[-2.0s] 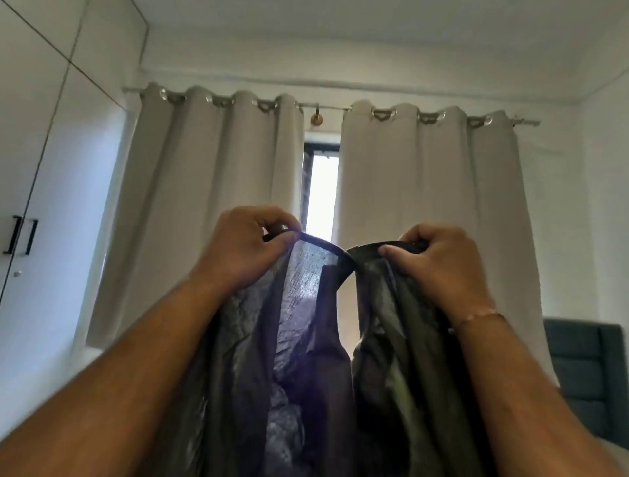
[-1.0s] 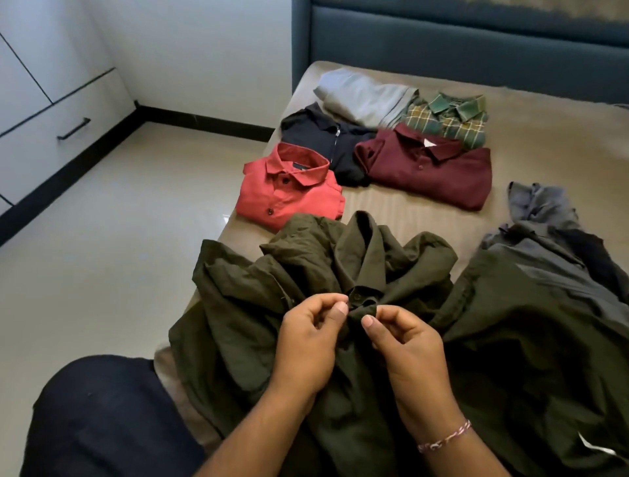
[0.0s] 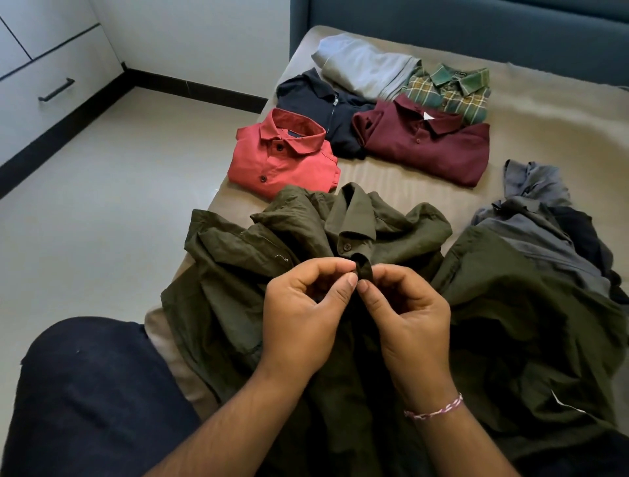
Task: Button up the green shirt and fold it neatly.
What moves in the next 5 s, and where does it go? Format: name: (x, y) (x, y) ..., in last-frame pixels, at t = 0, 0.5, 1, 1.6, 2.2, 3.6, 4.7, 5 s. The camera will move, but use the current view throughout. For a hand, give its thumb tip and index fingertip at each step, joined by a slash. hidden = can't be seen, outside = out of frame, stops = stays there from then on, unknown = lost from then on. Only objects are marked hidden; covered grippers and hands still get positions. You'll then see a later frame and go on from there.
olive green button-up shirt: (359, 339) (355, 337) (353, 336) (350, 334) (357, 340) (381, 326) (381, 341) (382, 342)
left hand: (351, 277)/(352, 264) (346, 277)/(346, 268) (354, 282)/(352, 274) (351, 281)/(356, 280) (340, 256)/(343, 249) (347, 234)/(347, 221) (371, 256)/(371, 253) (366, 249)/(367, 246)
right hand: (363, 287)/(368, 273) (370, 285)/(364, 273) (356, 287)/(358, 272) (364, 279)/(362, 269) (364, 284)/(363, 284) (414, 264)/(402, 238) (399, 267)/(414, 222) (409, 268)/(424, 223)

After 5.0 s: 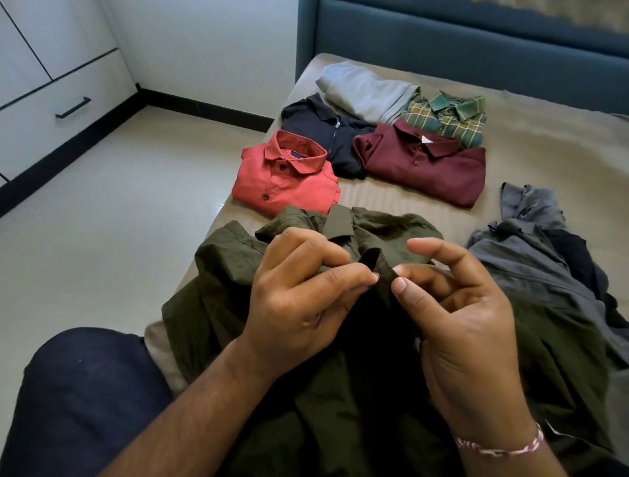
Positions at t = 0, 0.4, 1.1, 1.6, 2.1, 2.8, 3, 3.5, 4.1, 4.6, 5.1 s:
olive green button-up shirt: (374, 359) (376, 362) (369, 359) (366, 361) (360, 359) (385, 369) (383, 371) (373, 356) (346, 318) (350, 330) (353, 346)
left hand: (360, 268)/(361, 265) (373, 281)/(372, 276) (366, 284)/(366, 269) (364, 281)/(365, 270) (355, 286)/(349, 283) (387, 361)/(387, 358) (366, 362)/(374, 354) (375, 262)/(359, 267) (377, 200)/(391, 189) (341, 206)/(362, 163) (329, 272)/(328, 287)
right hand: (400, 287)/(414, 244) (395, 285)/(413, 241) (382, 292)/(408, 252) (380, 293)/(406, 267) (372, 294)/(392, 273) (360, 279)/(374, 259) (343, 298)/(352, 299) (411, 246)/(419, 241) (335, 325)/(389, 261) (365, 309)/(382, 283) (362, 286)/(358, 286)

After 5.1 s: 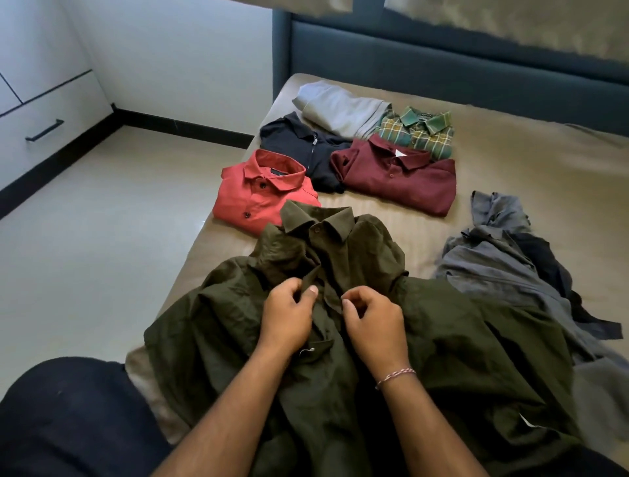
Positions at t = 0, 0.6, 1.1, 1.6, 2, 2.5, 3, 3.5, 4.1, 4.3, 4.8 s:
olive green button-up shirt: (339, 359) (340, 395) (334, 383) (335, 342) (320, 382) (321, 394) (322, 398) (327, 393) (320, 390) (322, 391) (317, 389)
left hand: (313, 286)/(312, 301) (307, 365)/(307, 349) (257, 269)/(253, 271) (281, 237)/(288, 222) (272, 309)/(277, 296) (297, 330)/(295, 311) (315, 339)/(314, 334) (317, 340)/(309, 330) (316, 340)/(308, 335) (312, 339)/(307, 331) (308, 339)/(303, 333)
right hand: (345, 299)/(341, 298) (340, 329)/(342, 325) (365, 317)/(367, 315) (378, 266)/(381, 275) (350, 330)/(337, 333) (341, 346)/(348, 302) (328, 345)/(351, 301) (342, 340)/(368, 306) (325, 343)/(355, 302) (327, 343)/(353, 299) (315, 349)/(338, 280)

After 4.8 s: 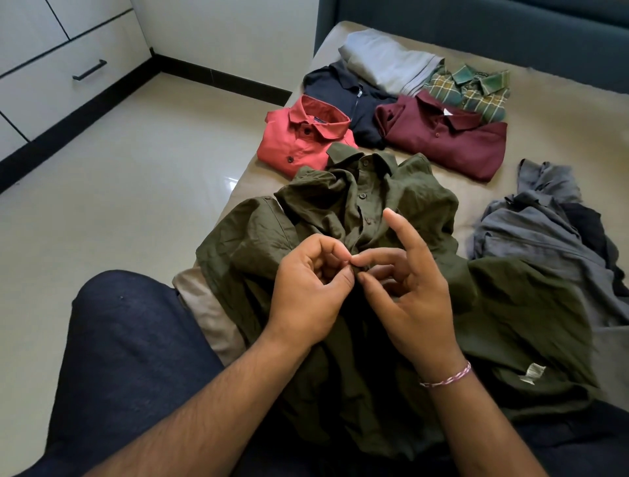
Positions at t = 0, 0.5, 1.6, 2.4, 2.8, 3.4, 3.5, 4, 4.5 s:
olive green button-up shirt: (359, 310) (358, 308) (367, 290) (382, 252) (373, 268) (384, 271) (383, 270) (380, 251) (381, 250)
left hand: (352, 268)/(349, 260) (350, 265)/(345, 252) (315, 231)/(307, 214) (363, 234)/(357, 233) (341, 254)/(351, 240) (363, 276)/(365, 248) (368, 277)/(372, 254) (370, 279)/(373, 258) (372, 276)/(374, 265)
right hand: (359, 276)/(391, 211) (356, 275)/(386, 218) (416, 241)/(414, 238) (400, 231)/(404, 239) (385, 276)/(387, 271) (397, 279)/(433, 258) (394, 281)/(436, 254) (405, 286)/(458, 242) (402, 285)/(445, 244)

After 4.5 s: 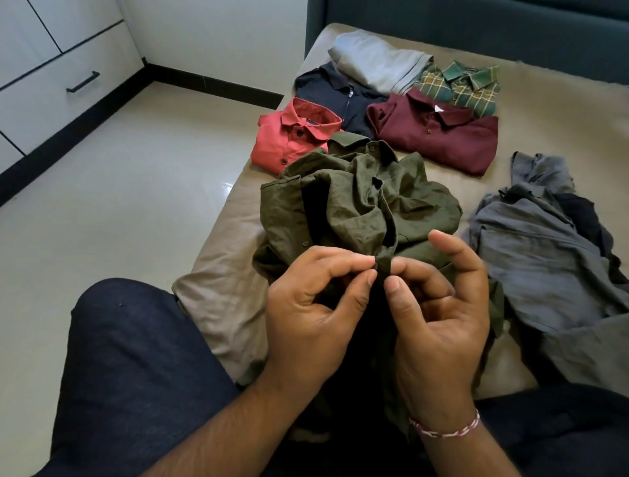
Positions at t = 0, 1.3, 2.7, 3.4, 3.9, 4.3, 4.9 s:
olive green button-up shirt: (374, 246) (362, 240) (386, 253) (399, 176) (391, 197) (387, 206) (386, 198)
left hand: (366, 273)/(367, 261) (345, 266)/(350, 246) (312, 140)/(320, 131) (369, 165)/(381, 145) (373, 243)/(375, 225) (382, 254)/(377, 237) (379, 245)/(375, 229)
right hand: (395, 279)/(436, 238) (359, 276)/(375, 245) (468, 168)/(473, 164) (423, 191)/(427, 191) (401, 250)/(405, 247) (393, 256)/(401, 248) (391, 252)/(396, 241)

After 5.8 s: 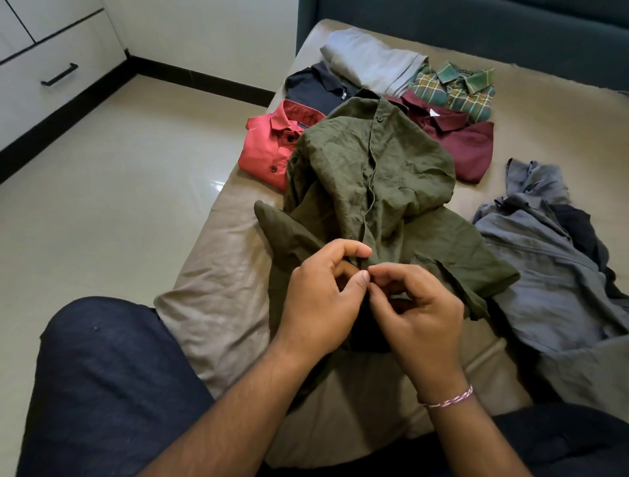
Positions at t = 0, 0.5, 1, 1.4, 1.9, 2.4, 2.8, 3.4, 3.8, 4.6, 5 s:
olive green button-up shirt: (371, 216) (376, 216) (379, 223) (377, 245) (383, 237) (423, 264) (429, 275) (387, 229) (379, 233) (378, 230) (372, 232)
left hand: (368, 270)/(371, 249) (377, 275)/(382, 260) (371, 294)/(374, 241) (342, 271)/(345, 268) (302, 95)/(310, 73) (406, 241)/(411, 227) (419, 248)/(416, 240) (391, 286)/(386, 284) (374, 278)/(377, 265) (334, 240)/(336, 230) (314, 249)/(328, 238)
right hand: (372, 284)/(372, 272) (380, 283)/(377, 274) (399, 272)/(402, 270) (413, 272)/(418, 269) (475, 212)/(476, 212) (524, 282)/(464, 236) (490, 285)/(460, 250) (402, 288)/(402, 277) (389, 282)/(392, 276) (379, 271)/(376, 271) (378, 271)/(373, 281)

